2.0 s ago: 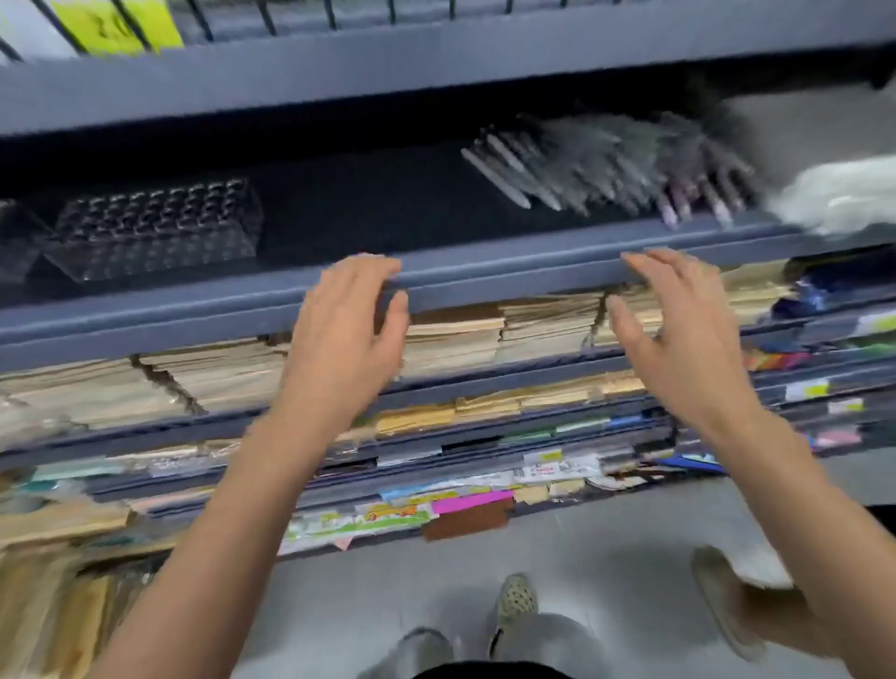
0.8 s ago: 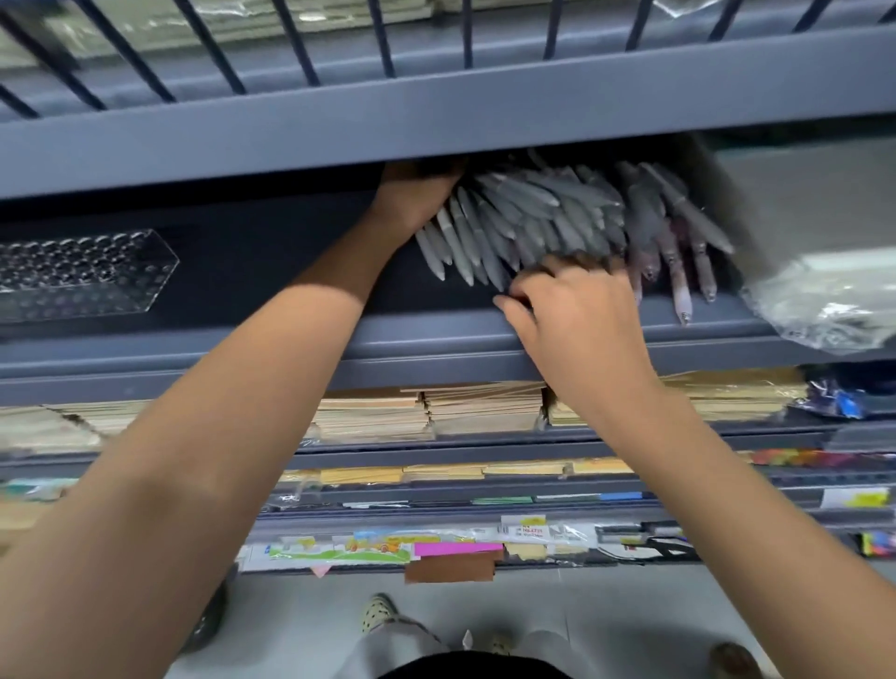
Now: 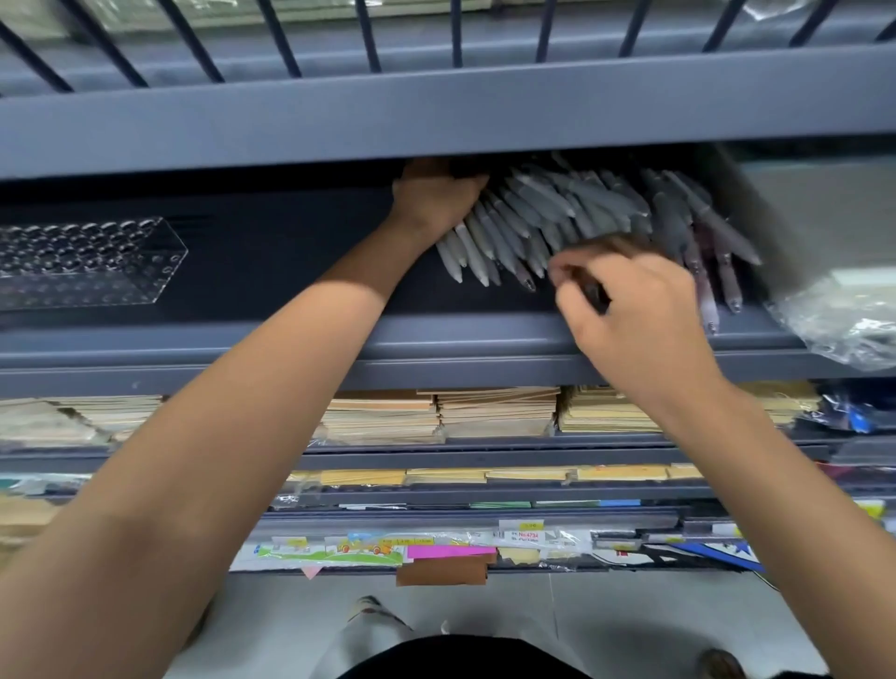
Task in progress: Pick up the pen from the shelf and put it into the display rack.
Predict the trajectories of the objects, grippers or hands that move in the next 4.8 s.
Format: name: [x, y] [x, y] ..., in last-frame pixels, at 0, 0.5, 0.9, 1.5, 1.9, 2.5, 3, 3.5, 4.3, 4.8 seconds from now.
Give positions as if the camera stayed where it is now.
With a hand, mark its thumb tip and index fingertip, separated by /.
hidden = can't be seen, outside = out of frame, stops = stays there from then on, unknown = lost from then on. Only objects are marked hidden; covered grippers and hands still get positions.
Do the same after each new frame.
bunch of grey and pink pens: [476, 238] [475, 234] [472, 228] [467, 237] [473, 236] [471, 241] [442, 246] [428, 250] [274, 309] [16, 435]
grey pen: hidden hidden hidden hidden hidden hidden hidden [632, 204] [494, 248] [191, 347]
left hand: [486, 162]/[480, 152] [495, 209]/[485, 240] [505, 235]/[480, 231] [509, 248]/[471, 238] [522, 225]/[489, 217] [489, 250]/[480, 254] [472, 244]/[449, 259] [454, 228]/[425, 203] [283, 310]/[262, 296] outside
right hand: [568, 274]/[563, 263] [621, 214]/[620, 202] [629, 224]/[627, 211] [596, 203]/[618, 214] [607, 213]/[616, 210] [582, 214]/[589, 209] [581, 212]/[598, 235] [578, 219]/[561, 252] [439, 293]/[428, 298] [164, 389]/[171, 363]

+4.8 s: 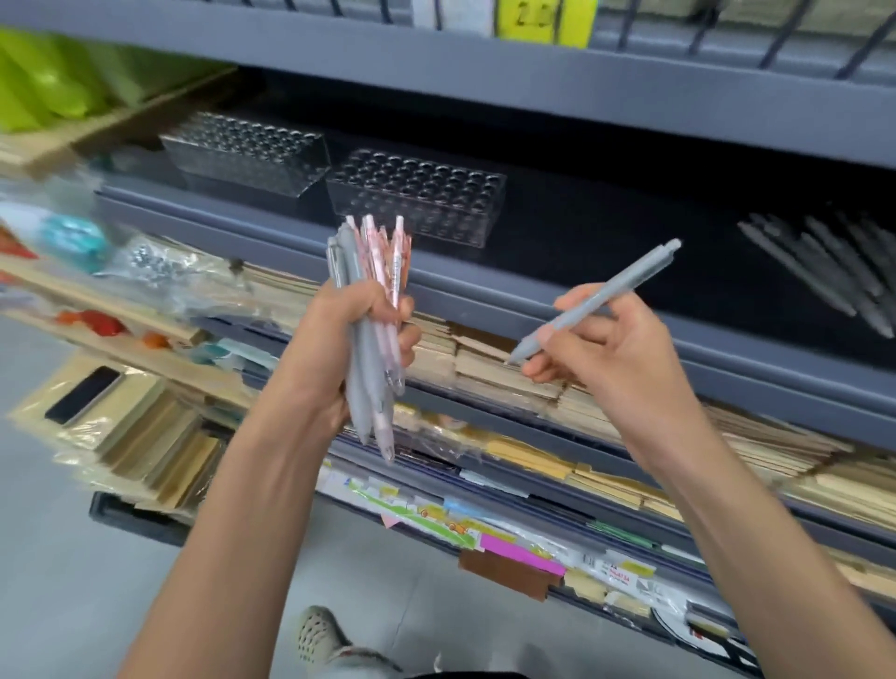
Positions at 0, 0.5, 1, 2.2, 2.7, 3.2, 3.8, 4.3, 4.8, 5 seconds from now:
bunch of grey and pink pens: [372, 325] [146, 246] [61, 194] [53, 191] [80, 200] [137, 190] [241, 181] [258, 185] [238, 185] [219, 186]
grey pen: [595, 301] [342, 204] [179, 83] [218, 93] [218, 105] stops
pink pen: hidden hidden hidden [73, 154] [101, 159] [233, 143] [348, 125] [352, 140] [364, 142] [364, 140]
left hand: [399, 321]/[402, 286] [160, 239]/[185, 219] [76, 183]/[100, 179] [48, 165]/[97, 170] [82, 179]/[119, 173] [143, 157]/[152, 167] [245, 165]/[258, 171] [262, 158]/[267, 157] [237, 158]/[264, 176] [225, 158]/[252, 172]
right hand: [544, 329]/[554, 308] [319, 214]/[326, 201] [207, 89]/[156, 79] [212, 104]/[237, 111] [80, 138]/[111, 161] [261, 125]/[239, 112] [394, 131]/[338, 125] [350, 114]/[362, 133] [372, 116]/[375, 128] [364, 110]/[374, 122]

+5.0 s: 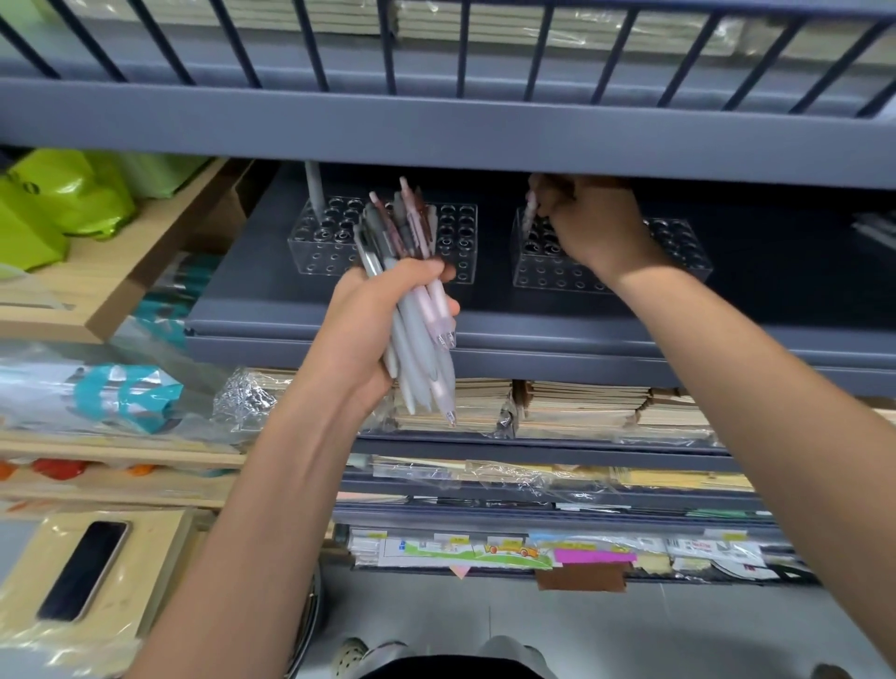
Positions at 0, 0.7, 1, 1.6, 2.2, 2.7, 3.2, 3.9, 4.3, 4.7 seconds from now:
bunch of grey and pink pens: [412, 298] [451, 343] [440, 336] [421, 328] [415, 341] [443, 348] [430, 339] [162, 300] [151, 284] [182, 294]
pink pen: [424, 259] [493, 296] [596, 233] [543, 204] [533, 211] [538, 204] stops
pale grey pen: hidden hidden hidden hidden [446, 281] [484, 296] [484, 283] [350, 265] [394, 279] [322, 183]
pink pen: hidden [456, 300] [438, 296] [420, 292] [414, 306] [444, 309] [419, 301] [105, 269] [87, 265] [158, 263]
left hand: [439, 267]/[434, 271] [485, 312]/[476, 292] [462, 303]/[462, 295] [442, 287]/[428, 288] [437, 300]/[445, 297] [469, 307]/[474, 301] [449, 305]/[471, 301] [177, 257]/[176, 263] [153, 242]/[145, 245] [196, 254]/[190, 258]
right hand: [536, 176]/[530, 184] [493, 251]/[492, 247] [658, 201]/[650, 195] [571, 171]/[563, 179] [551, 168]/[541, 191] [496, 250]/[500, 268] [487, 251]/[483, 261] [393, 258]/[377, 252] [457, 274]/[433, 267] [393, 177]/[385, 145]

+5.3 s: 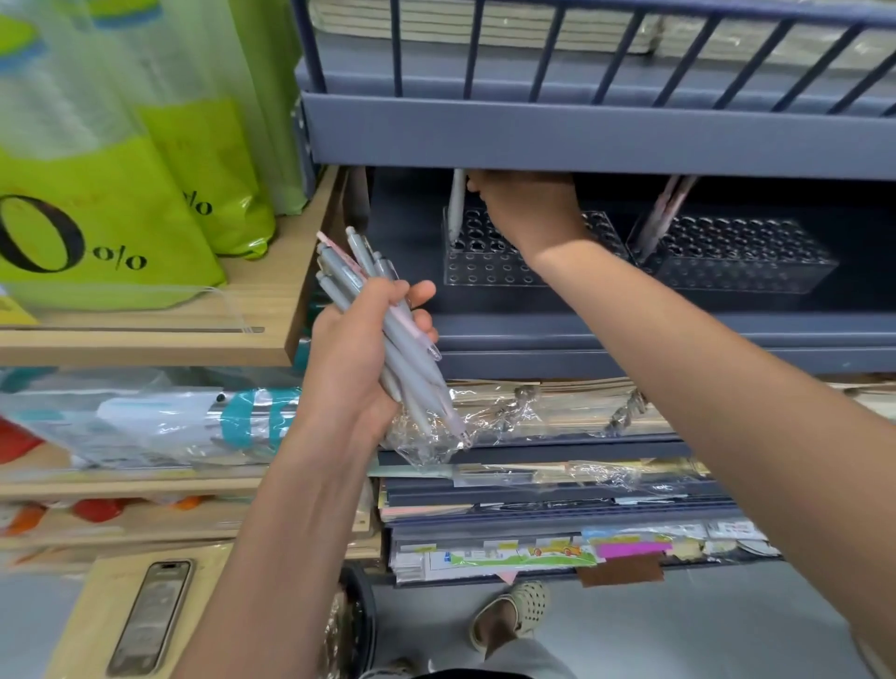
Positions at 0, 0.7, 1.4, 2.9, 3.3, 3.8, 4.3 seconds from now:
bunch of grey and pink pens: [389, 333] [415, 353] [459, 366] [397, 359] [396, 360] [396, 350] [393, 357]
grey pen: hidden [446, 307] [539, 276] [462, 210] [462, 214] [463, 200] [463, 200]
pale grey pen: hidden [426, 271] [477, 292] [412, 294] [416, 292] [451, 278] [488, 212]
pink pen: [375, 294] [421, 311] [468, 316] [393, 315] [391, 313] [380, 295] [395, 284]
left hand: [407, 287]/[399, 287] [455, 301]/[451, 299] [496, 328]/[492, 328] [419, 303]/[424, 309] [418, 302]/[427, 308] [415, 295]/[444, 305] [413, 266]/[408, 311]
right hand: [476, 169]/[469, 196] [447, 250]/[459, 272] [568, 211]/[564, 224] [459, 190]/[473, 204] [467, 185]/[481, 207] [462, 241]/[461, 252] [530, 184]/[515, 193]

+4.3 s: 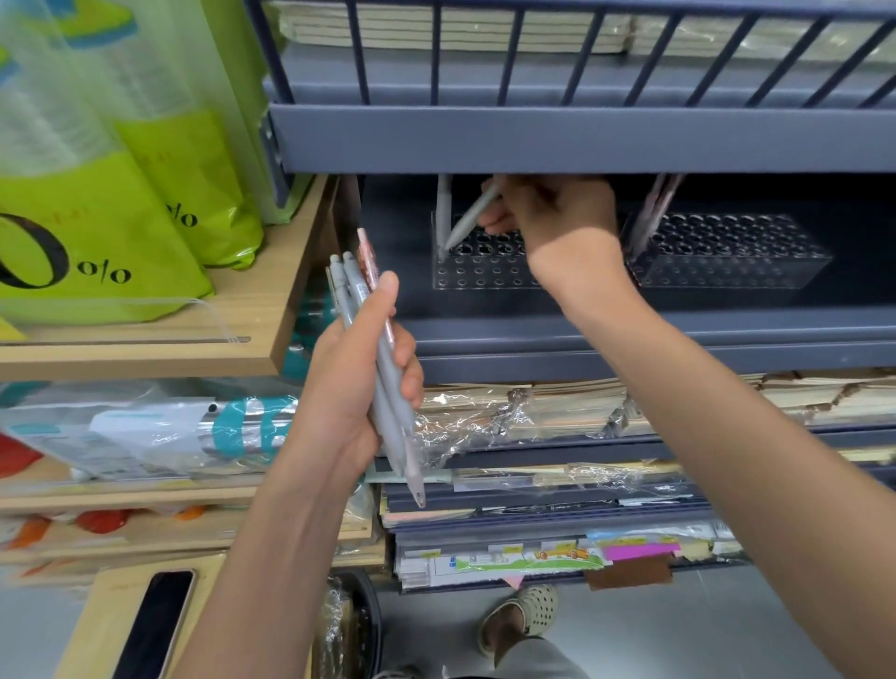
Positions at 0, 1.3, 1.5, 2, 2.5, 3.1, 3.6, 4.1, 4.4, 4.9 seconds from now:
bunch of grey and pink pens: [378, 364] [359, 378] [384, 374] [463, 370] [535, 360] [573, 359] [575, 361] [575, 358] [525, 360] [397, 382]
pale grey pen: [473, 216] [447, 234] stops
pink pen: [375, 291] [389, 304] [426, 306] [687, 229] [681, 217] [662, 224] [671, 210] stops
grey pen: hidden hidden hidden hidden hidden [595, 330] [601, 336] [624, 282] [579, 255] [491, 195]
left hand: [395, 272]/[393, 318] [388, 298]/[407, 325] [422, 300]/[444, 333] [482, 278]/[471, 319] [535, 286]/[526, 303] [585, 274]/[612, 301] [593, 303]/[597, 305] [599, 276]/[607, 309] [554, 287]/[560, 300] [400, 286]/[420, 311]
right hand: [514, 187]/[498, 196] [456, 206]/[467, 216] [429, 247]/[445, 276] [727, 223]/[722, 205] [729, 188]/[698, 206] [670, 202]/[667, 211] [630, 237]/[633, 257] [639, 211]/[629, 227] [604, 203]/[591, 210] [525, 177]/[515, 191]

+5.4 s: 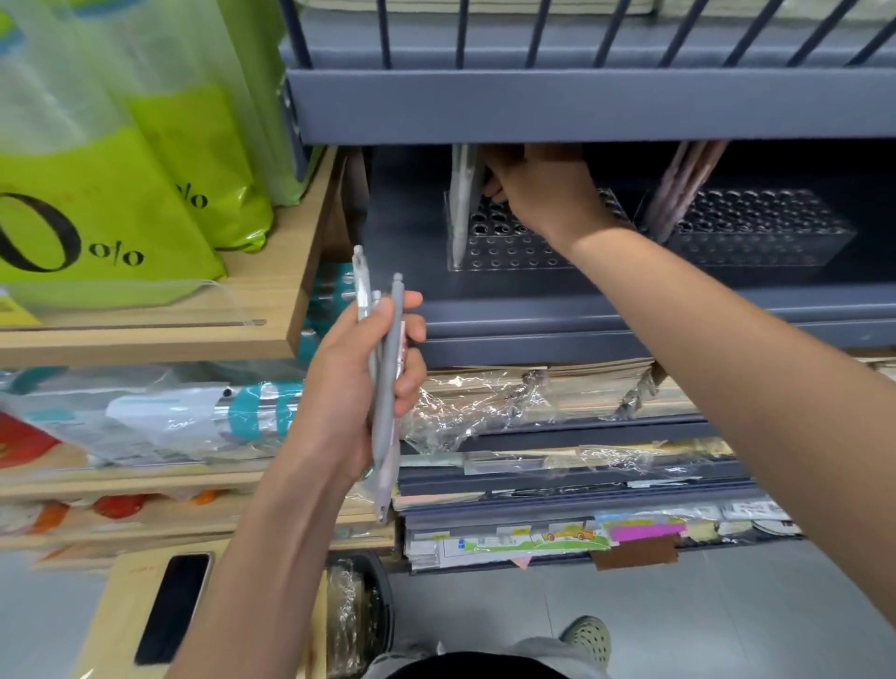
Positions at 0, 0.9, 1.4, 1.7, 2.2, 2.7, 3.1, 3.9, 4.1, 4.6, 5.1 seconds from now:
bunch of grey and pink pens: [382, 381] [417, 382] [426, 390] [399, 392] [404, 392] [386, 364] [406, 343] [570, 334] [582, 342] [578, 335] [581, 315]
grey pen: [389, 367] [449, 329] [488, 276] [530, 179] [484, 181] [481, 189] stops
pink pen: hidden [421, 455] [433, 441] [413, 438] [421, 428] [421, 392] [449, 362] [796, 194] [755, 188] [697, 205] [701, 209]
left hand: [389, 299]/[417, 299] [435, 286]/[456, 332] [459, 314]/[457, 334] [424, 358]/[437, 326] [425, 334]/[444, 327] [391, 307]/[398, 297] [425, 294]/[430, 281] [571, 262]/[569, 292] [586, 282]/[583, 296] [571, 276]/[582, 298] [593, 281]/[586, 290]
right hand: [480, 134]/[484, 165] [487, 239]/[474, 253] [516, 236]/[512, 226] [589, 168]/[583, 152] [496, 127]/[506, 106] [523, 123]/[523, 129] [470, 377]/[475, 374] [782, 205]/[803, 194] [774, 196]/[789, 177] [689, 194]/[713, 196] [702, 187]/[734, 189]

